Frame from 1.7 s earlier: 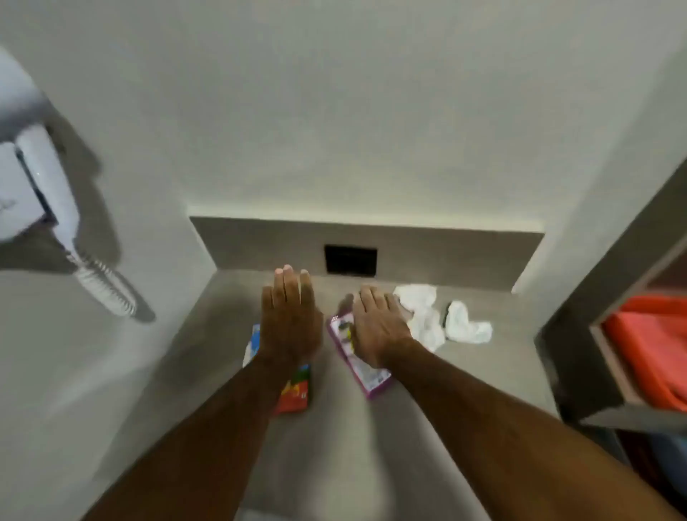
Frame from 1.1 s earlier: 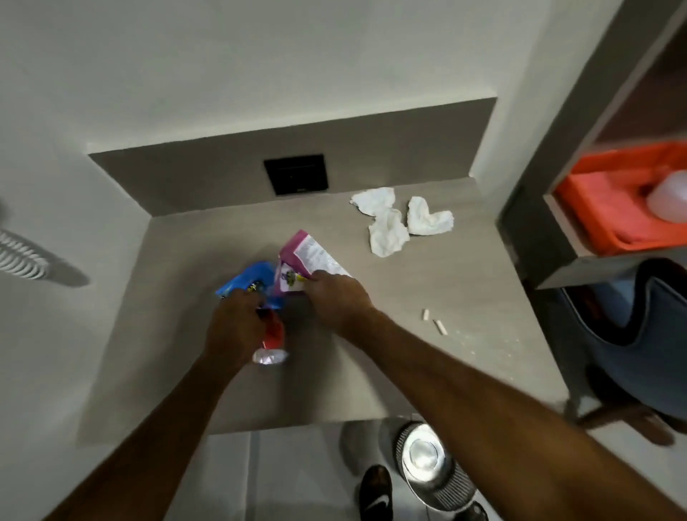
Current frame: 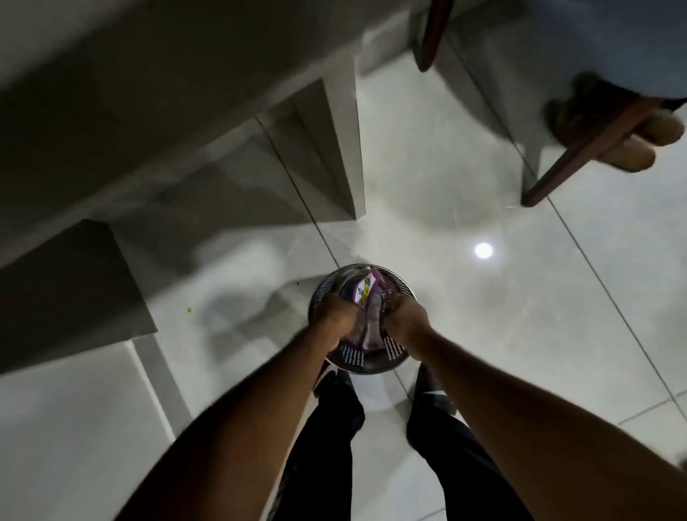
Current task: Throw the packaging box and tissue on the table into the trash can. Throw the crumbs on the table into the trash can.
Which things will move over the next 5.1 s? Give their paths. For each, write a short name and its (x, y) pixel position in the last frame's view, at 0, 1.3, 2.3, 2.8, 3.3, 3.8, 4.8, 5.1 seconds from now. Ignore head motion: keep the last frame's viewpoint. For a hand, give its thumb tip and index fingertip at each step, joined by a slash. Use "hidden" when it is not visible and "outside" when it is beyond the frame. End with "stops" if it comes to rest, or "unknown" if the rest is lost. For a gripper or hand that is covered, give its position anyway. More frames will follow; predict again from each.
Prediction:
blue and red snack packet: (348, 301) hidden (370, 303) stops
large crumpled white tissue: hidden hidden (346, 323) (349, 296) stops
small crumpled white tissue: hidden outside (389, 326) hidden hidden hidden hidden hidden
right hand: (379, 310)/(378, 306) outside (393, 329)/(389, 326) (416, 312)/(411, 301) unknown

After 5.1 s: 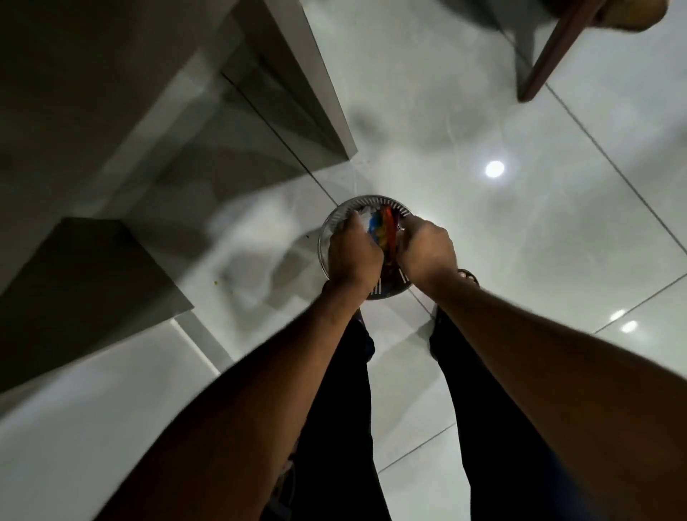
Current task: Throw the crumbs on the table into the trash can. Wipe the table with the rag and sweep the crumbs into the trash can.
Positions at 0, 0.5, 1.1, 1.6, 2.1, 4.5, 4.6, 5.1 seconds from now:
metal mesh trash can: (370, 247) (370, 247) (370, 247) (370, 247) (370, 247) (185, 370) (93, 406) (121, 444)

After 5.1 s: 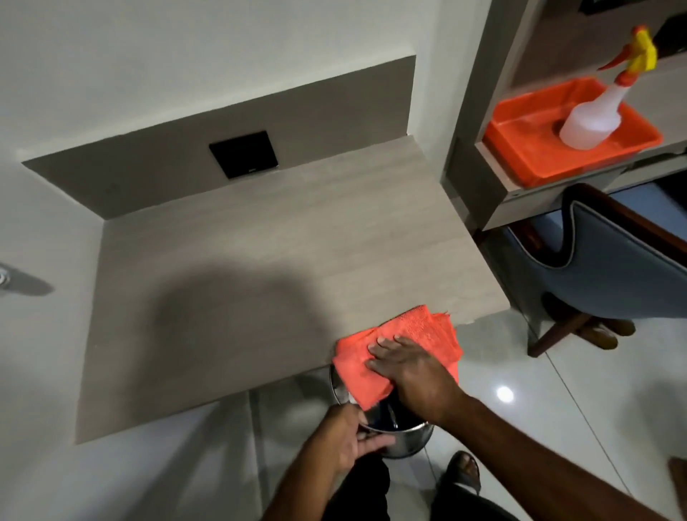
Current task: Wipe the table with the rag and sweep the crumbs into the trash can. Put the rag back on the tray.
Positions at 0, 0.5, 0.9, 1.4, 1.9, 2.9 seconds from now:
coral pink rag: (397, 349) (476, 401) (478, 409) (485, 400) (623, 303) (590, 113)
metal mesh trash can: (389, 414) (419, 391) (435, 400) (443, 412) (443, 412) hidden
left hand: (371, 425)/(384, 417) (405, 424)/(415, 420) (428, 424)/(430, 424) (454, 384)/(460, 409) (621, 296)/(623, 284) (559, 82)/(579, 79)
right hand: (393, 388)/(373, 373) (499, 415)/(481, 390) (489, 422)/(479, 401) (478, 412)/(494, 385) (596, 376)/outside (606, 139)/(628, 122)

